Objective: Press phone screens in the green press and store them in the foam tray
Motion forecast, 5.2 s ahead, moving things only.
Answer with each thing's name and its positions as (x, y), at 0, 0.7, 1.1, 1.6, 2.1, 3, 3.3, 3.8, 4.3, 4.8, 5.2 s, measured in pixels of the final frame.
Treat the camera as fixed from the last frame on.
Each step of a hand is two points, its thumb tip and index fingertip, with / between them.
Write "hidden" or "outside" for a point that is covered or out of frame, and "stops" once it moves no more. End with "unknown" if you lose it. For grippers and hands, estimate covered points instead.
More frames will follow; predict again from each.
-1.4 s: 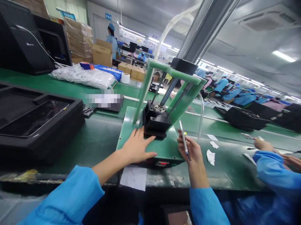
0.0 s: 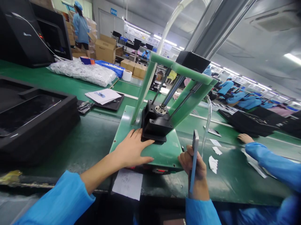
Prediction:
black phone with yellow tab: (194, 162) (193, 164) (198, 187) (167, 149) (150, 126) (149, 129) hidden hidden hidden hidden hidden
black phone with yellow tab and barcode label: hidden hidden (151, 127) (88, 191) (103, 131) (101, 162) (123, 181) (140, 158) (141, 156) (146, 159) (145, 158)
left hand: (152, 160)/(154, 142) (154, 148)/(151, 135) (152, 135)/(154, 131) outside/(80, 206) (105, 164)/(105, 144) outside/(110, 168) (98, 182)/(91, 149) (120, 151)/(126, 152) (113, 162)/(125, 164) (129, 161)/(140, 148) (128, 147)/(126, 148)
right hand: (196, 153)/(191, 161) (193, 154)/(188, 160) (204, 180)/(193, 171) unknown

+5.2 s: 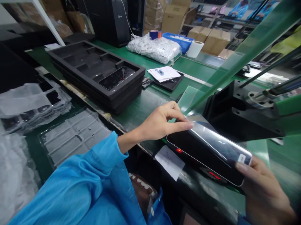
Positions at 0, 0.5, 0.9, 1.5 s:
right hand: (232, 159)/(220, 158) (226, 164)/(229, 178) (234, 161)/(231, 167) (238, 161)/(231, 159)

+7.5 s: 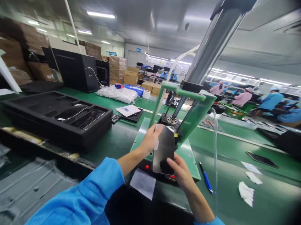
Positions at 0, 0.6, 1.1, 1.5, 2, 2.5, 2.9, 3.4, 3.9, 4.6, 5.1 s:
black phone with yellow tab: (164, 149) (171, 151) (171, 151) (171, 152) (172, 153) (172, 157) (171, 158) (167, 157) stops
white paper sticker: (157, 143) (162, 144) (164, 148) (164, 149) (164, 150) (161, 157) (160, 159) (156, 155) hidden hidden hidden
left hand: (165, 128)/(164, 130) (169, 149)/(165, 148) (167, 153)/(167, 151) (166, 155)/(167, 153) (167, 157)/(167, 148) (162, 161)/(164, 137) (156, 154)/(160, 141) (160, 163)/(159, 165) (156, 164)/(156, 169) (156, 160)/(158, 163) (159, 163)/(156, 169)
right hand: (167, 158)/(162, 155) (176, 158)/(170, 156) (177, 159)/(172, 158) (177, 158)/(172, 157) (178, 159)/(173, 158) (178, 162)/(173, 163) (177, 162)/(173, 165) (172, 163)/(171, 167) (170, 163)/(173, 170) stops

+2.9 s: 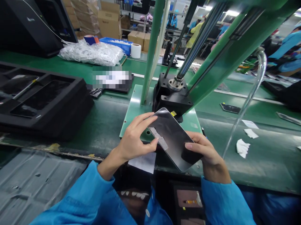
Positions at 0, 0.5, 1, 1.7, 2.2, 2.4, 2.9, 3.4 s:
black phone with yellow tab: (175, 139) (168, 137) (167, 136) (168, 137) (167, 138) (169, 139) (173, 140) (174, 141)
white paper sticker: (159, 138) (154, 133) hidden hidden hidden hidden (158, 138) (148, 132)
left hand: (155, 136)/(158, 118) (160, 147)/(159, 148) (155, 146)/(155, 152) (155, 143)/(157, 147) (159, 146)/(156, 153) (159, 146)/(157, 153) (157, 142)/(157, 148) (148, 131)/(141, 139)
right hand: (184, 145)/(178, 146) (177, 144)/(175, 147) (174, 144)/(176, 150) (175, 145)/(176, 150) (175, 146)/(176, 150) (180, 146)/(177, 149) stops

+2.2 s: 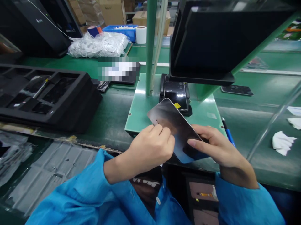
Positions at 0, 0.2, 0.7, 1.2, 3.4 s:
black phone with yellow tab: (176, 131) (178, 132) (182, 133) (184, 134) hidden
white paper sticker: hidden hidden (165, 131) (153, 124) (111, 134)
left hand: (166, 139)/(162, 147) (165, 139)/(163, 147) (163, 135)/(162, 143) (149, 124)/(143, 132) (184, 96)/(178, 93)
right hand: (185, 141)/(186, 145) (190, 140)/(187, 144) (194, 140)/(185, 140) (192, 140)/(182, 139) unknown

